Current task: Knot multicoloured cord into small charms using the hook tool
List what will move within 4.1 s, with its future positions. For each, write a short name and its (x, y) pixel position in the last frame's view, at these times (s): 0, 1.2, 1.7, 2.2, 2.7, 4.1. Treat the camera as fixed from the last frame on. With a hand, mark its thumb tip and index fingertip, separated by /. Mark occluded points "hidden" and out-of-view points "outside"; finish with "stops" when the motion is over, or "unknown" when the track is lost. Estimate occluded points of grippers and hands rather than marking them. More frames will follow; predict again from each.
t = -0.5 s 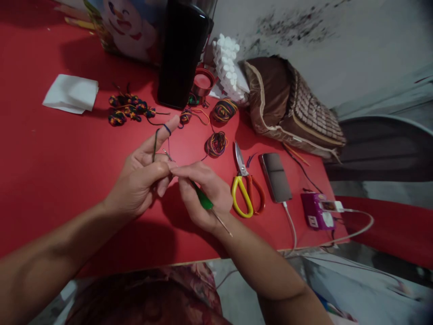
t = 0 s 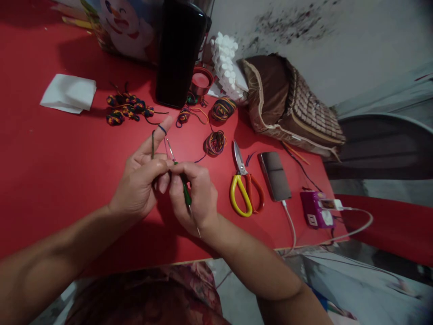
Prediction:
green-handled hook tool: (185, 191) (191, 185) (193, 189) (195, 191) (201, 191) (205, 178)
multicoloured cord with small knotted charm: (170, 165) (166, 165) (154, 159) (145, 157) (146, 160) (170, 164)
left hand: (177, 161)/(177, 122) (166, 160)/(183, 122) (153, 157)/(170, 112) (138, 151)/(173, 122) (136, 153)/(174, 129) (186, 169)/(198, 140)
right hand: (170, 179)/(168, 170) (173, 184)/(173, 161) (175, 187)/(171, 167) (176, 190)/(167, 169) (185, 192)/(173, 177) (175, 173)/(178, 169)

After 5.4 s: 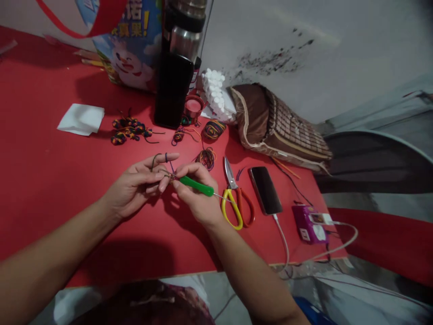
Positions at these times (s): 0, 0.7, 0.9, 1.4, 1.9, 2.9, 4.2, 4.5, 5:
green-handled hook tool: (198, 186) (193, 186) (194, 184) (196, 187) (195, 186) (198, 184) (209, 182) (205, 184) (203, 185)
left hand: (167, 175)/(177, 157) (165, 176)/(174, 157) (171, 180)/(175, 157) (175, 178)/(173, 154) (172, 175)/(174, 158) (169, 166)/(170, 152) (164, 168)/(162, 178) (166, 161)/(171, 158) (165, 162)/(178, 166)
right hand: (170, 181)/(178, 177) (170, 179)/(176, 174) (172, 176)/(177, 174) (176, 177)/(176, 177) (174, 177)/(174, 177) (175, 176)/(177, 175) (184, 177)/(191, 174) (179, 180)/(185, 176) (178, 182)/(183, 177)

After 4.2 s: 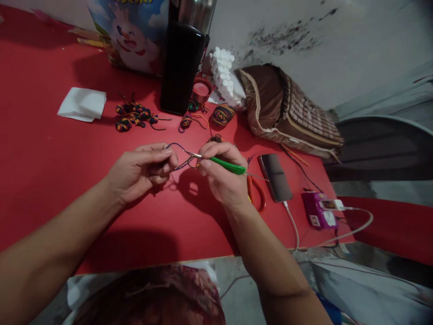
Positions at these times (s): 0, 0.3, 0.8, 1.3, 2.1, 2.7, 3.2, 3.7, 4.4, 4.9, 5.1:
green-handled hook tool: (227, 165) (222, 168) (221, 169) (218, 172) (223, 172) (225, 167) (213, 173) (218, 174) (219, 167) (225, 167) (222, 169)
multicoloured cord with small knotted charm: (189, 160) (186, 160) (185, 163) (180, 166) (183, 165) (187, 162) (181, 165) (187, 163) (191, 167) (185, 162) (183, 160)
left hand: (179, 151)/(175, 162) (180, 143)/(184, 142) (179, 145)/(191, 150) (182, 154)/(183, 158) (182, 160)/(172, 161) (177, 149)/(174, 154) (175, 152)/(179, 150) (191, 160)/(187, 154) (191, 166)/(188, 156) (187, 160)/(185, 148) (184, 156)/(181, 144)
right hand: (200, 161)/(206, 158) (194, 164)/(199, 160) (193, 167)/(198, 161) (187, 171)/(192, 168) (192, 171)/(196, 169) (198, 165)/(203, 161) (185, 169)/(189, 168) (191, 166)/(193, 167) (201, 158)/(197, 162) (218, 150)/(203, 163) (214, 153)/(198, 163)

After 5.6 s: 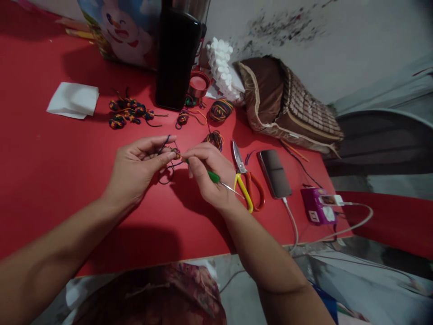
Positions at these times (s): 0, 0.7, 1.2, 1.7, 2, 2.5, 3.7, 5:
green-handled hook tool: (208, 172) (188, 179) (208, 167) (213, 160) (209, 161) (207, 160) (207, 164) (204, 171)
right hand: (191, 160)/(181, 161) (174, 166)/(169, 154) (188, 153)/(185, 157) (193, 148)/(192, 154) (191, 149)/(191, 155) (191, 149)/(189, 153) (194, 150)/(188, 151) (188, 160)/(182, 154)

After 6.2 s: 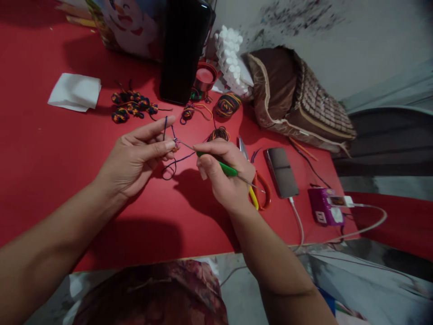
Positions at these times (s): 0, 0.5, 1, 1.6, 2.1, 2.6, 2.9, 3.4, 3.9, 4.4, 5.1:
green-handled hook tool: (219, 165) (222, 167) (226, 165) (218, 158) (215, 155) (224, 158) (224, 163) (210, 172) (206, 173) (199, 174) (204, 179)
multicoloured cord with small knotted charm: (175, 146) (171, 149) (169, 156) (183, 149) (184, 150) (184, 158) (182, 156) (180, 154) stops
left hand: (184, 142)/(175, 119) (174, 146)/(175, 122) (170, 156)/(180, 134) (187, 151)/(183, 126) (189, 157)/(186, 127) (191, 163)/(193, 138) (188, 159)/(189, 134) (186, 154)/(179, 127) (185, 151)/(175, 121) (182, 154)/(176, 132) (184, 151)/(176, 121)
right hand: (200, 156)/(192, 148) (200, 159)/(194, 153) (208, 160)/(196, 157) (201, 148)/(196, 146) (205, 143)/(197, 145) (205, 146)/(201, 156) (203, 152)/(199, 157) (188, 164)/(182, 161) (183, 167)/(176, 159) (177, 168)/(171, 159) (182, 166)/(179, 161)

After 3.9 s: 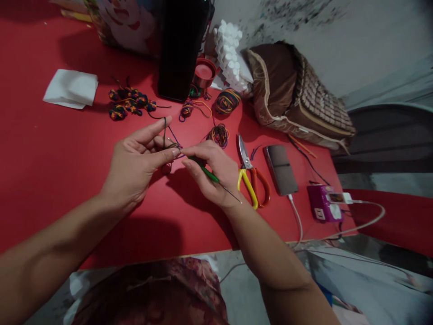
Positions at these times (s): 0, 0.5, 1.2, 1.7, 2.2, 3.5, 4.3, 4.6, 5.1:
green-handled hook tool: (206, 170) (198, 171) (204, 177) (223, 165) (226, 158) (216, 154) (212, 161) stops
left hand: (184, 149)/(173, 118) (181, 152)/(175, 129) (183, 148)/(174, 118) (184, 154)/(180, 124) (186, 158)/(185, 127) (188, 149)/(182, 113) (185, 147)/(177, 117) (185, 142)/(178, 119) (185, 149)/(178, 118)
right hand: (182, 165)/(175, 156) (176, 166)/(170, 157) (181, 163)/(178, 158) (196, 153)/(194, 159) (208, 145)/(203, 154) (204, 139)/(190, 140) (192, 148)/(182, 143) (190, 151)/(180, 145) (189, 153)/(178, 146)

